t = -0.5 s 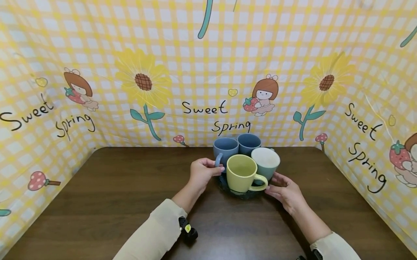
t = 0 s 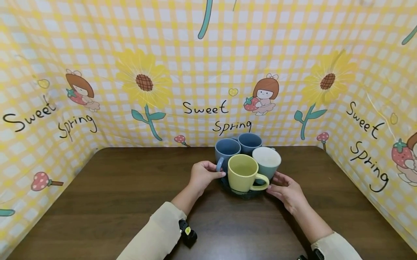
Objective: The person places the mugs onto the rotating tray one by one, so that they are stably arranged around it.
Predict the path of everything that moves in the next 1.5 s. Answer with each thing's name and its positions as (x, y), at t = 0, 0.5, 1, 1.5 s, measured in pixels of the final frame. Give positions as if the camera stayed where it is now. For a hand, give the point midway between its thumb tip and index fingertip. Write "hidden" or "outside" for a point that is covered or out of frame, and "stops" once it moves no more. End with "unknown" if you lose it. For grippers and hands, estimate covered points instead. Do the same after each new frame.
left hand: (216, 170) (213, 172) (203, 173) (188, 173)

